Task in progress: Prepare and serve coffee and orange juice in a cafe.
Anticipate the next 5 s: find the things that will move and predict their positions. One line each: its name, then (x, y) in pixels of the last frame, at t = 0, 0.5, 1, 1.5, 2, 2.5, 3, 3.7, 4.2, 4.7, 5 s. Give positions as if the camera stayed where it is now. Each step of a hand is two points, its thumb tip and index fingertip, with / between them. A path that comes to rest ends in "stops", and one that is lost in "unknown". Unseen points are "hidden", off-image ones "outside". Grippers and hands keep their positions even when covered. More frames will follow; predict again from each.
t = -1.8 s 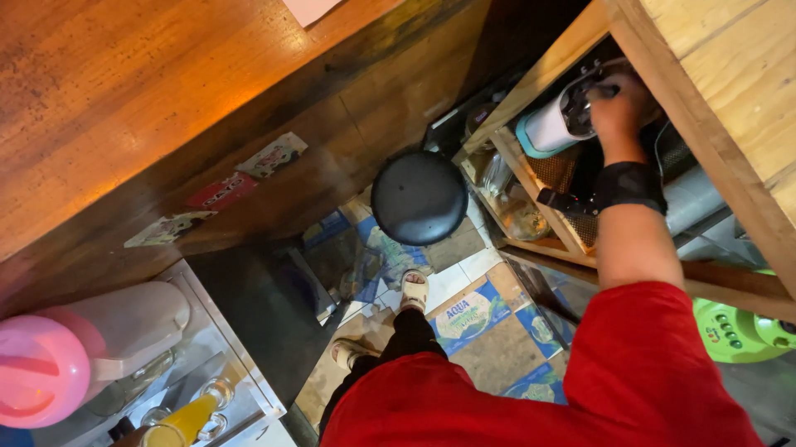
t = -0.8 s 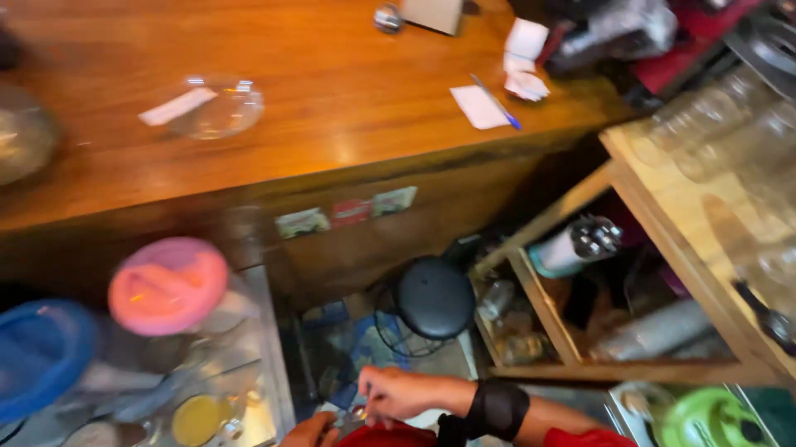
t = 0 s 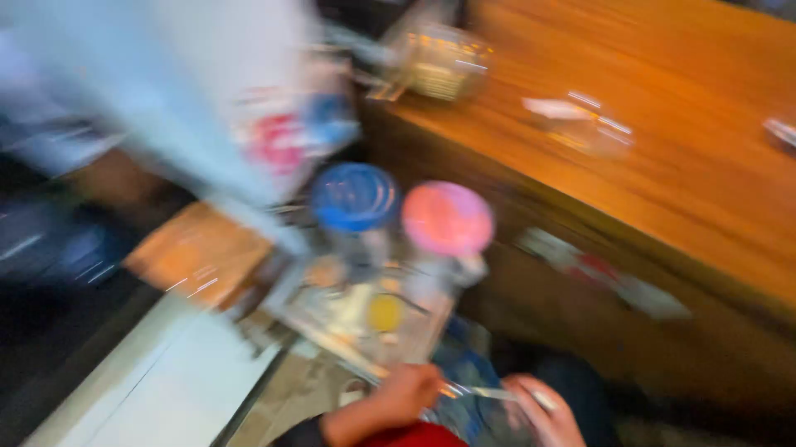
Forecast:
long metal stirring spoon: (491, 394) (468, 344) (474, 339) (429, 336) (434, 358) (412, 351) (409, 350) (408, 340) (393, 323) (371, 324) (374, 340)
left hand: (439, 386)/(436, 390) (414, 367)/(409, 367) (353, 391)/(350, 391) (364, 376)/(361, 375) (355, 367)/(354, 368) (346, 350)/(347, 351) (348, 348)/(348, 352) (350, 345)/(350, 349) stops
right hand: (506, 392)/(499, 393) (491, 297)/(479, 308) (505, 339)/(488, 338) (453, 332)/(440, 333) (460, 361)/(448, 360) (424, 360)/(424, 359) (420, 361)/(419, 359) (408, 353)/(415, 347) (396, 334)/(396, 326) (378, 342)/(375, 330) (384, 363)/(376, 345)

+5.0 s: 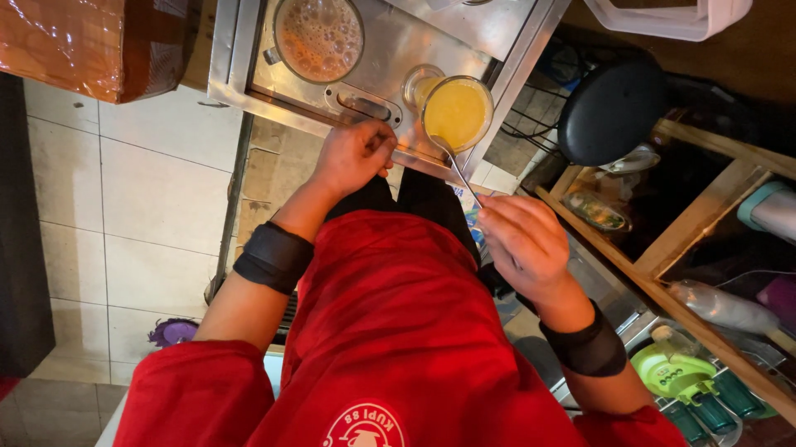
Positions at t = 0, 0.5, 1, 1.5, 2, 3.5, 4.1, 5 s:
long metal stirring spoon: (470, 189) (509, 186) (502, 157) (507, 180) (515, 213) (571, 84) (568, 84) (560, 83)
right hand: (489, 223)/(483, 209) (516, 214)/(519, 205) (509, 182)/(510, 173) (513, 208)/(515, 201) (523, 236)/(525, 230) (604, 69)/(580, 82) (599, 67)/(576, 83) (608, 54)/(580, 77)

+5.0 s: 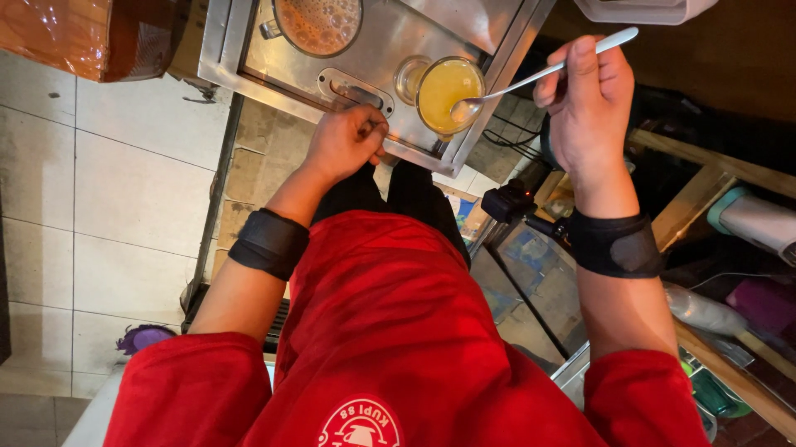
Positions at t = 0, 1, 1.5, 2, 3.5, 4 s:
long metal stirring spoon: (545, 72) (665, 365) (790, 403) outside hidden hidden
long metal serving spoon: hidden hidden hidden hidden (514, 91) (469, 66)
right hand: (589, 43)/(563, 66) (703, 377)/(683, 372) outside/(793, 419) (785, 445)/(788, 443) (529, 113)/(535, 89) (464, 145)/(457, 130)

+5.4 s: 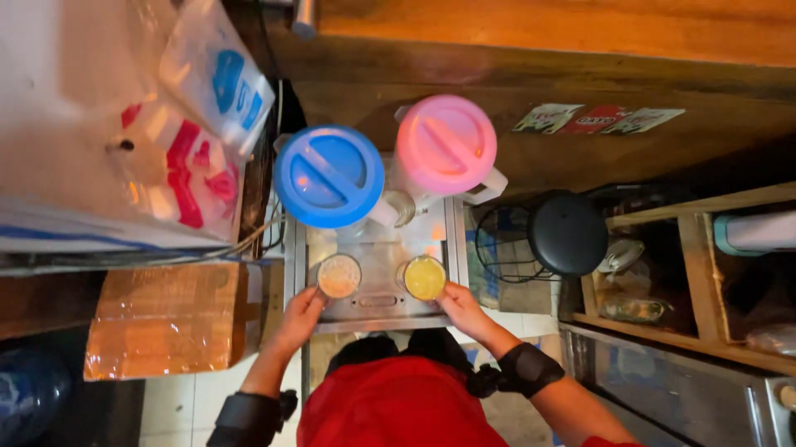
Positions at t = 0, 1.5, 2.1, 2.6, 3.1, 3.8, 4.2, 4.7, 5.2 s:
glass of orange juice: (424, 277) outside outside outside outside outside outside outside outside
glass of frothy coffee: (338, 276) (509, 243) (743, 29) outside outside outside outside outside outside
long metal serving spoon: (424, 262) outside outside outside outside outside outside outside outside
left hand: (323, 294)/(331, 289) (481, 275)/(484, 283) (706, 70)/(686, 111) outside outside outside outside outside outside
right hand: (436, 291)/(427, 298) outside outside outside outside outside outside outside outside

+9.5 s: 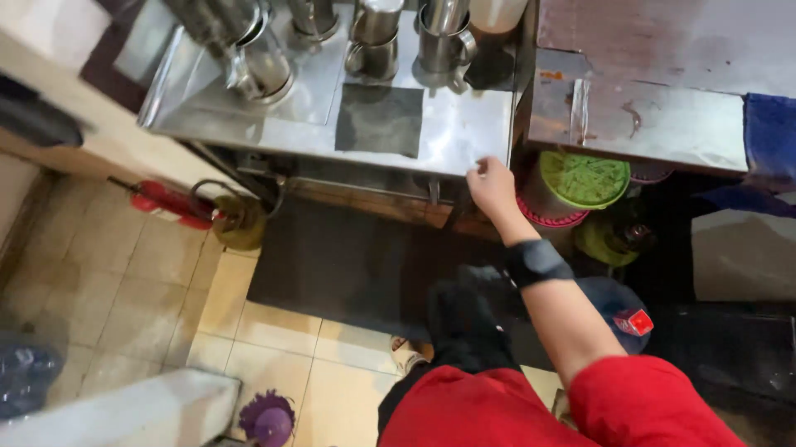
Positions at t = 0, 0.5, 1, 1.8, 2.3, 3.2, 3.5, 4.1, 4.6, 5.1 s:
dark square cloth: (490, 65) (490, 65) (486, 57) outside (455, 76) (491, 83) (482, 77) (456, 115) (452, 101) (423, 84)
right hand: (470, 170)/(478, 162) (473, 90)/(476, 83) (484, 75)/(487, 70) (512, 25)/(511, 2) (442, 103)/(449, 81) (472, 60)/(492, 47) (457, 68)/(474, 50) (423, 116)/(442, 96) (424, 109)/(430, 80) (397, 80)/(404, 61)

